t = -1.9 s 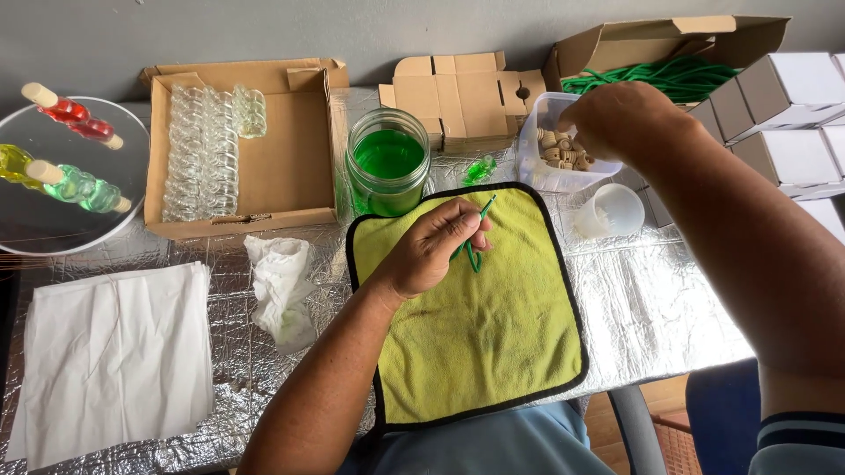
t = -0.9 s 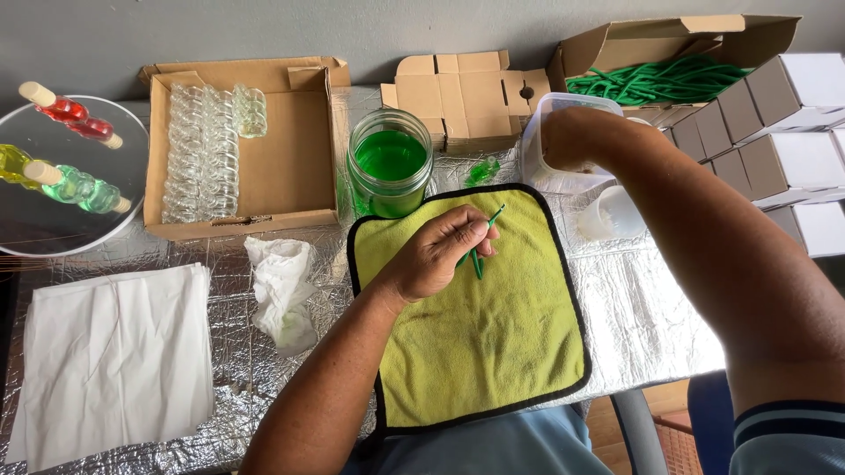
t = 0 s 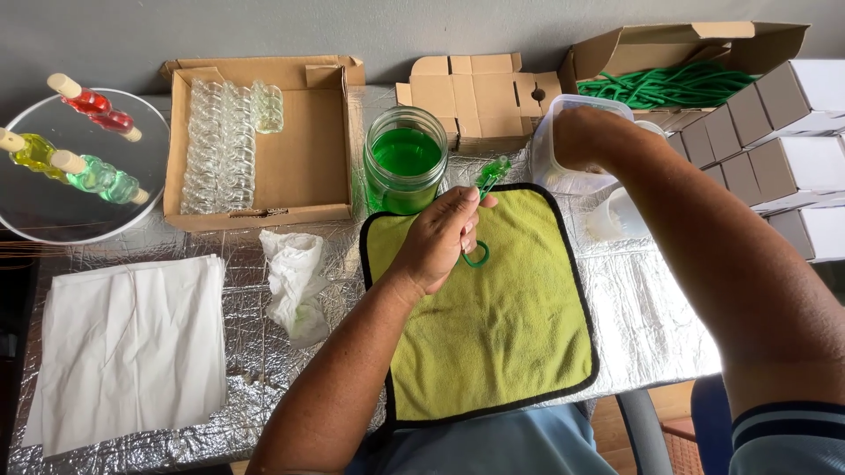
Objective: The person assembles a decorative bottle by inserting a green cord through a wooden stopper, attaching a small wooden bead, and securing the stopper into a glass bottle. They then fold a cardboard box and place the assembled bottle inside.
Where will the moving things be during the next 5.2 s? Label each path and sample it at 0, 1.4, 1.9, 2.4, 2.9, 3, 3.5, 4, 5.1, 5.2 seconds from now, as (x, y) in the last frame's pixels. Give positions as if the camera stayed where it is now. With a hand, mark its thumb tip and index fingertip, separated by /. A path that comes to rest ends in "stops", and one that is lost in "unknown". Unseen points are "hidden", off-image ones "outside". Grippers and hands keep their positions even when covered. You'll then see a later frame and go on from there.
small wooden bead: hidden hidden (513, 180) (502, 195) stops
left hand: (471, 192)/(492, 199) (477, 197)/(489, 207) (482, 197)/(490, 200) (486, 208)/(488, 213) (487, 210)/(488, 217) (487, 209)/(487, 217) (480, 207)/(484, 218) (476, 199)/(482, 210) (482, 206)/(484, 209) (482, 204)/(484, 208)
right hand: (564, 156)/(565, 153) (569, 145)/(562, 148) (501, 192)/(508, 176) (498, 204)/(500, 186) (500, 206)/(501, 189) (499, 208)/(500, 191) (493, 214)/(494, 192) stops

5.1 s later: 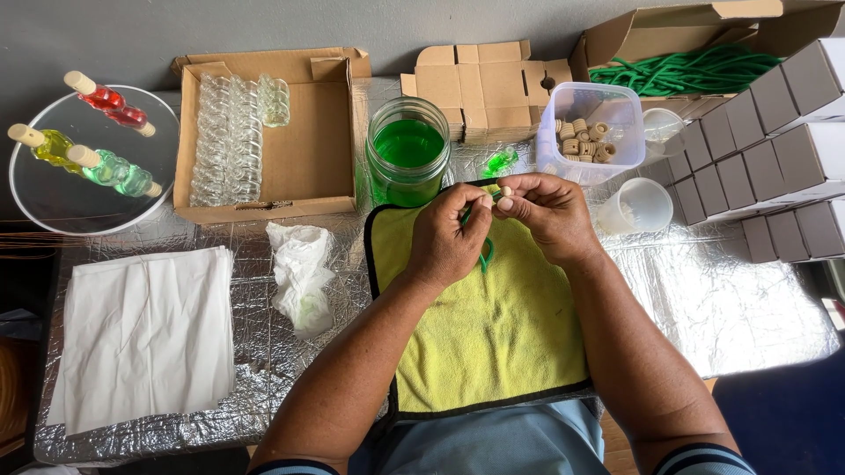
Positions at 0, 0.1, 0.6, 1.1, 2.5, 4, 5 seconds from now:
green cord: (486, 251) (486, 251) (487, 251) (488, 252) (492, 252) (487, 241) (510, 218)
left hand: (485, 197)/(487, 201) (485, 196)/(487, 200) (487, 197)/(489, 203) (487, 197)/(489, 203) (493, 200)/(494, 206) (492, 195)/(500, 216) (466, 189)/(471, 176)
right hand: (497, 200)/(502, 183) (497, 202)/(502, 185) (499, 201)/(504, 183) (500, 203)/(502, 184) (510, 189)/(500, 187) (508, 191)/(502, 201) (561, 256)/(531, 235)

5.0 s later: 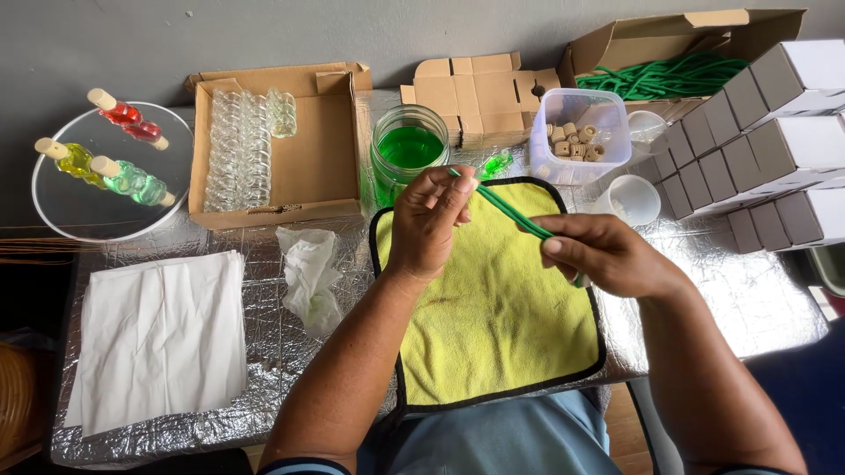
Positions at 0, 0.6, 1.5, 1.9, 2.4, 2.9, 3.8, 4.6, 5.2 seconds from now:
green cord: (508, 211) (523, 246) (510, 217) (512, 209) (511, 190) (508, 171) (501, 156) (492, 139) (486, 132)
wooden stopper: (580, 280) (557, 287) (541, 273) (539, 271) (521, 259) (517, 251) (513, 236) (506, 224) (506, 224)
left hand: (466, 184)/(471, 173) (496, 196)/(497, 192) (512, 139)/(516, 149) (515, 131)/(518, 137) (514, 104)/(514, 113) (513, 83)/(511, 95) (499, 53)/(498, 66) (481, 35)/(486, 44) (467, 24)/(475, 35)
right hand: (558, 245)/(529, 227) (498, 203)/(486, 210) (512, 192)/(498, 199) (516, 193)/(498, 199) (516, 200)/(502, 206) (512, 199)/(497, 206) (510, 203)/(495, 208) stops

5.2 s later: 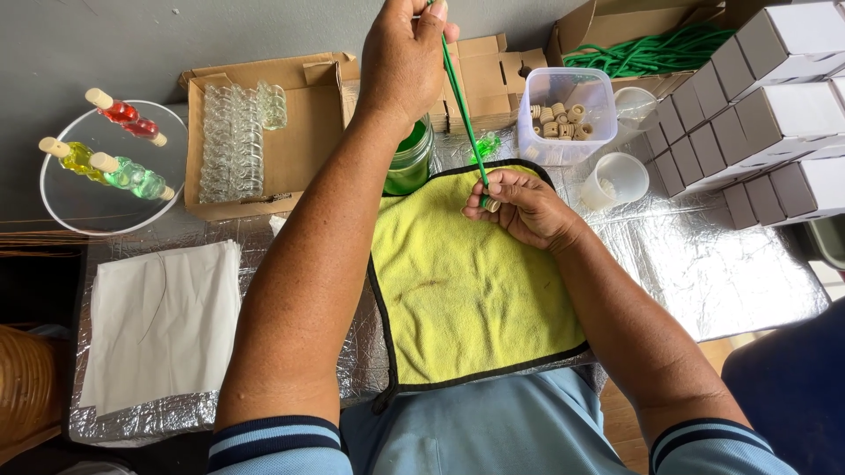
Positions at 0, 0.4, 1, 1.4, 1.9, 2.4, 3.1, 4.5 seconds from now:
green cord: (465, 112) (464, 111) (440, 126) (436, 227) (390, 267) (402, 265) (543, 251) (523, 253)
small wooden bead: hidden hidden (476, 183) (464, 205) hidden hidden hidden hidden
wooden stopper: (491, 205) (487, 204) (484, 190) (479, 204) (499, 215) (486, 207) (562, 171) (494, 177)
small glass bottle of green liquid: (486, 146) (486, 146) (486, 146) (486, 146) (486, 146) (486, 146) (486, 146) (467, 207)
left hand: (437, 4)/(446, 16) outside/(449, 11) (409, 47)/(414, 60) (427, 203)/(430, 163) (474, 222)/(475, 237) (471, 220)/(478, 233) (498, 230)/(496, 232) (480, 208)/(474, 203)
right hand: (491, 188)/(479, 190) (488, 193)/(476, 194) (480, 203)/(481, 179) (478, 220)/(469, 193) (493, 229)/(487, 203) (496, 209)/(485, 187) (566, 182)/(559, 150) (488, 180)/(486, 163)

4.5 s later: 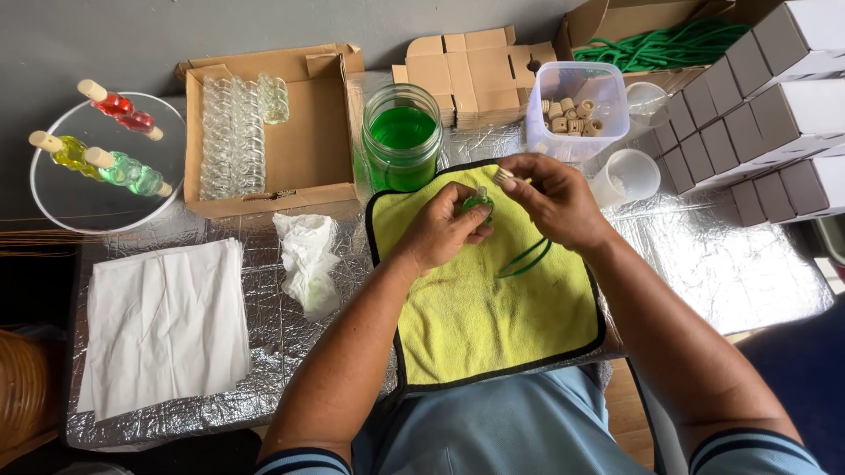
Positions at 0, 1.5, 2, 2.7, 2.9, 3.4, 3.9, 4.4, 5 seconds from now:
wooden stopper: (506, 175) (482, 183) stops
left hand: (491, 208)/(483, 201) (496, 210)/(481, 191) (497, 213)/(466, 201) (488, 218)/(469, 205) (498, 216)/(480, 190) (496, 210)/(469, 202) (490, 208)/(473, 199) (493, 216)/(472, 200) (483, 218)/(474, 209)
right hand: (500, 179)/(497, 161) (489, 181)/(481, 166) (489, 183)/(481, 171) (492, 182)/(486, 171) (489, 181)/(483, 169) (486, 185)/(482, 172) (488, 183)/(483, 174) (488, 185)/(483, 173) (486, 190)/(487, 175)

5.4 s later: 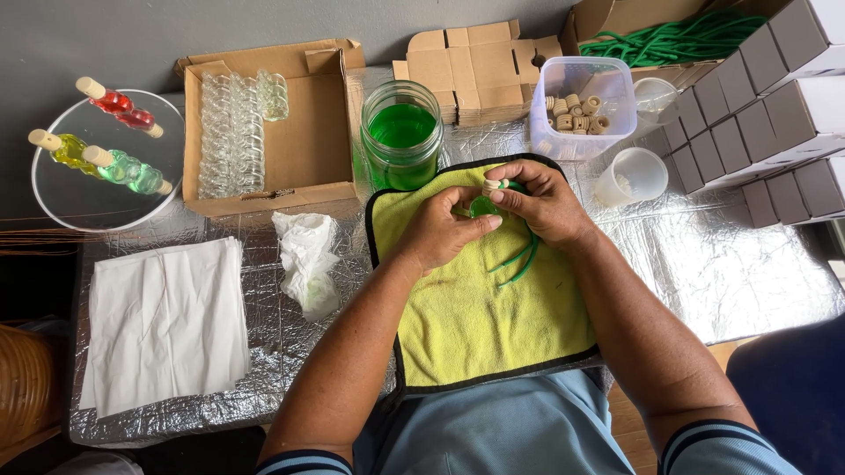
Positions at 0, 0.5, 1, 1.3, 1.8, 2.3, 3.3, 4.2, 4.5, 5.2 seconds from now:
green cord: (529, 248) (528, 250) (528, 249) (526, 250) (527, 250) (527, 245) (525, 209) (518, 206) (522, 215) (514, 209)
wooden stopper: (491, 185) (489, 189) (488, 189) (487, 192) (485, 192) (479, 191) (481, 199) (485, 200) (478, 203) (480, 196)
small glass bottle of green liquid: (483, 206) (480, 209) (482, 208) (479, 211) (475, 211) (471, 209) (464, 205) stops
left hand: (498, 220)/(484, 197) (497, 218)/(477, 206) (503, 219)/(487, 208) (505, 221)/(474, 210) (502, 217)/(477, 205) (501, 213)/(474, 192) (485, 210)/(483, 189) (476, 218)/(479, 202) (479, 221)/(474, 204) (476, 214)/(473, 198)
right hand: (487, 192)/(487, 174) (487, 196)/(486, 178) (487, 197)/(484, 177) (484, 205)/(483, 184) (489, 197)/(488, 179) (493, 182)/(489, 169) (483, 222)/(482, 178) (473, 212)/(473, 182) (473, 215)/(468, 191) (477, 207)/(478, 172)

